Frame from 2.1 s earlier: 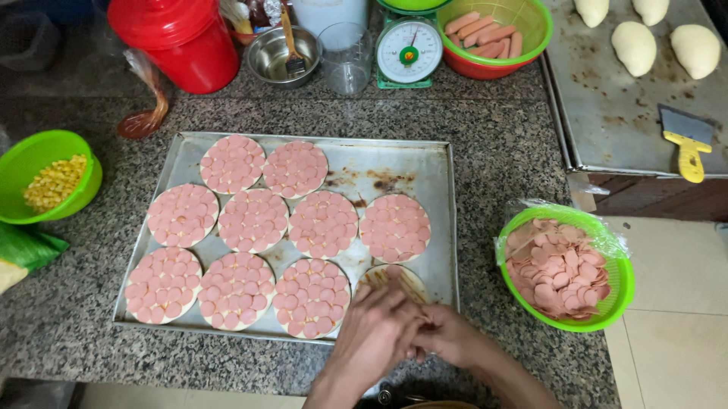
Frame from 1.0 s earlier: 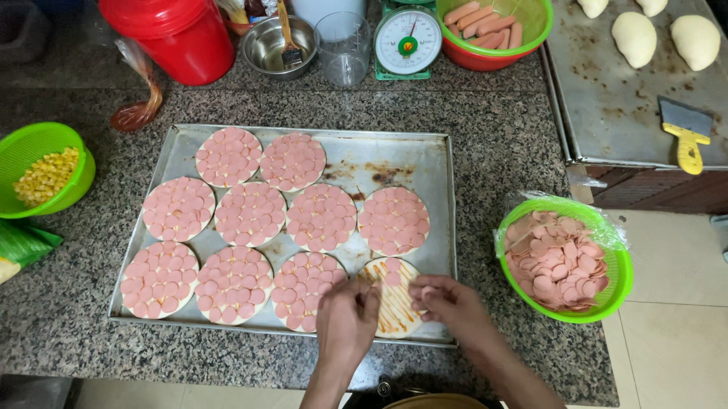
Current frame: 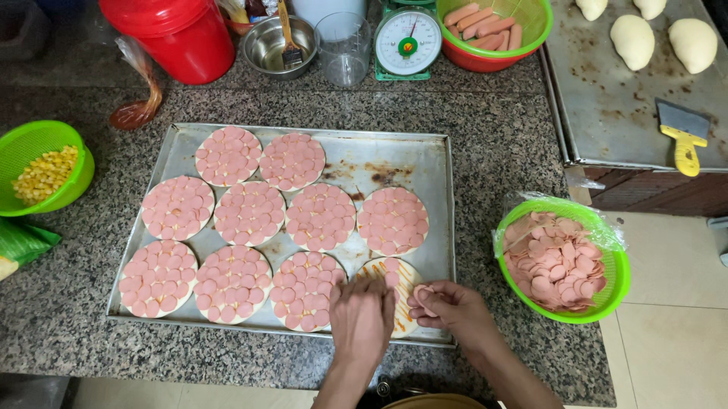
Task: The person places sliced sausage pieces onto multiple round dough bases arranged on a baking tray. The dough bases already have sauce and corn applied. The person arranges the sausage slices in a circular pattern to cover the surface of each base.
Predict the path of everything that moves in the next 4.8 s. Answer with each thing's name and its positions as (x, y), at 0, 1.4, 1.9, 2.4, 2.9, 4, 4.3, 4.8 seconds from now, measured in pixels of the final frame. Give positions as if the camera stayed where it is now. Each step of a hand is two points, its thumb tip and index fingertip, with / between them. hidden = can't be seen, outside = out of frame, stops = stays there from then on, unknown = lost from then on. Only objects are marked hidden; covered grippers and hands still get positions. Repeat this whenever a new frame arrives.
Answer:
handful of pink sausage slices: (423, 299) (432, 320) (430, 301) (424, 304) (422, 323) (424, 304) (417, 302) (406, 302)
round pink sausage slice: hidden (420, 308) (405, 310) (392, 312) hidden (391, 313) stops
round pink sausage slice: hidden hidden hidden hidden (409, 309) (392, 329) stops
left hand: (393, 291)/(384, 292) (414, 306)/(415, 296) (390, 307)/(380, 333) (390, 311)/(384, 304) (402, 310)/(404, 305) (389, 328)/(381, 320) (389, 325)/(378, 319) (392, 299)/(397, 289)
right hand: (420, 296)/(414, 291) (418, 291)/(411, 289) (426, 294)/(416, 290) (421, 299)/(421, 295) (416, 311)/(410, 301) (423, 300)/(418, 291) (419, 302)/(414, 290) (406, 300)/(406, 290)

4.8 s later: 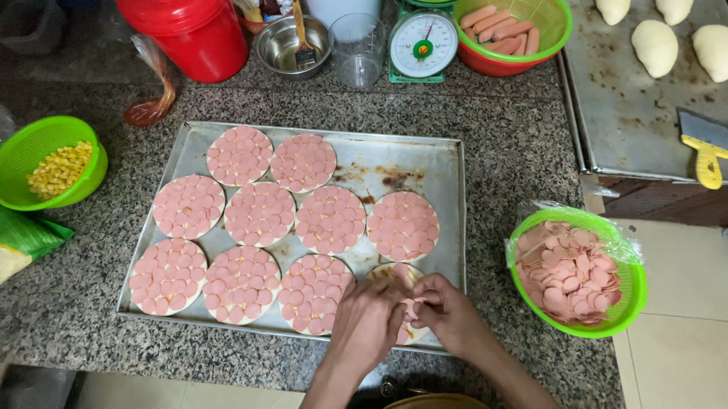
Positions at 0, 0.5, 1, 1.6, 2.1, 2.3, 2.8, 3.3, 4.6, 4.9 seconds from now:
handful of pink sausage slices: (414, 309) (417, 301) (424, 293) (429, 289) (419, 293) (415, 290) (415, 292) (421, 293) (424, 295) (426, 299)
left hand: (401, 306)/(406, 296) (384, 290)/(383, 292) (381, 265)/(383, 268) (383, 265)/(375, 259) (405, 288)/(411, 284) (403, 287)/(410, 273) (404, 284)/(407, 281) (387, 276)/(392, 272) (396, 277)/(401, 269) (408, 281)/(409, 279)
right hand: (414, 306)/(414, 296) (415, 296)/(407, 288) (424, 289)/(417, 279) (430, 276)/(424, 280) (420, 297)/(414, 283) (414, 296)/(411, 288) (421, 283)/(411, 285) (426, 282)/(421, 287) (418, 288)/(414, 278) (418, 285)/(413, 281)

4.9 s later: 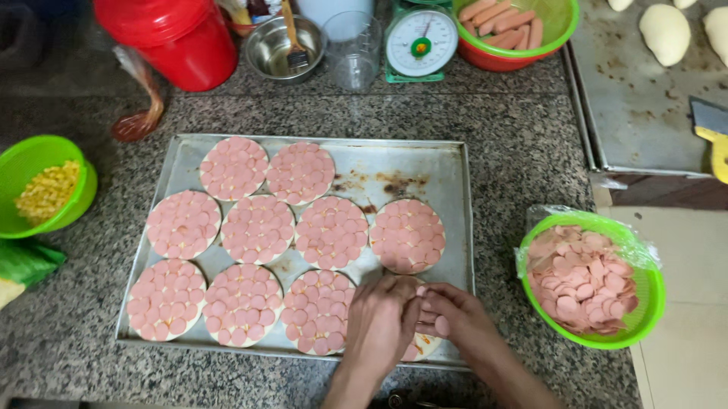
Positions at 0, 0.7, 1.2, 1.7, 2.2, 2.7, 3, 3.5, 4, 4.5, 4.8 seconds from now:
handful of pink sausage slices: (433, 312) (443, 298) (446, 298) (450, 298) (444, 292) (439, 286) (436, 283) (430, 281) (418, 288) (414, 319) (415, 317)
left hand: (414, 299)/(416, 297) (405, 257)/(411, 244) (388, 256)/(409, 242) (431, 284)/(439, 274) (386, 257)/(389, 256) (262, 226)/(266, 236) (215, 235)/(217, 240) (254, 235)/(258, 237) (296, 255)/(310, 258) (400, 318)/(409, 300) (392, 335)/(413, 316)
right hand: (424, 298)/(419, 293) (448, 276)/(438, 279) (451, 275)/(438, 276) (448, 270)/(438, 259) (447, 294)/(442, 276) (443, 281)/(436, 266) (437, 288)/(435, 268) (434, 285)/(434, 272) (418, 289)/(413, 269) (417, 300)/(407, 297) (412, 335)/(400, 301)

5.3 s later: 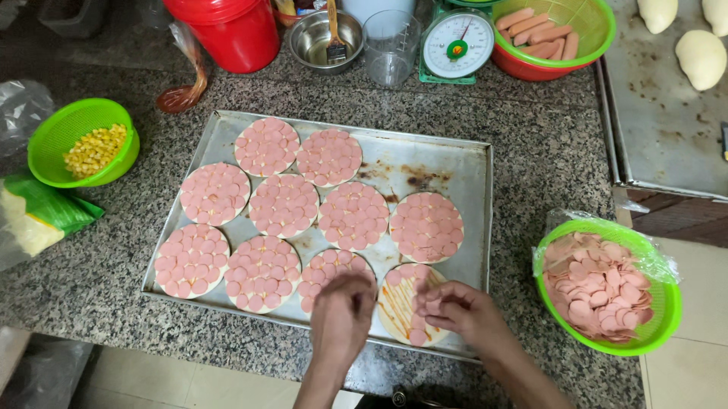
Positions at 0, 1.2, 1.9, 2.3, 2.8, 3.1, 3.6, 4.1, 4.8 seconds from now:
left hand: (365, 293)/(373, 300) (383, 282)/(371, 295) (385, 310)/(390, 321) (386, 300)/(371, 301) (386, 300)/(387, 286) (385, 313)/(390, 288) (543, 337)/(548, 325) (570, 338)/(567, 300) (610, 321)/(595, 289)
right hand: (431, 305)/(428, 301) (426, 301)/(421, 295) (425, 300)/(414, 297) (426, 299)/(416, 299) (432, 300)/(423, 296) (502, 295)/(488, 293) (615, 289)/(607, 259) (561, 295)/(554, 266) (606, 287)/(596, 275)

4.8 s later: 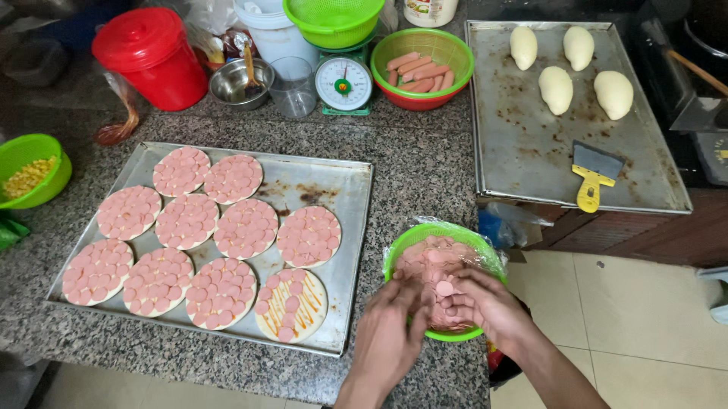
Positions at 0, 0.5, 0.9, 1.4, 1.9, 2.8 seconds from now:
second handful of pink sausage slices: (447, 291) (435, 294) (375, 294) (310, 322) (313, 323) (296, 327)
left hand: (423, 308)/(420, 281) (428, 297)/(431, 273) (365, 296)/(367, 294) (291, 322)/(282, 335) (248, 319)/(256, 322) (263, 323)/(275, 311)
right hand: (452, 284)/(445, 275) (435, 282)/(422, 277) (375, 294)/(370, 287) (306, 321)/(305, 324) (311, 324)/(305, 315) (295, 320)/(292, 315)

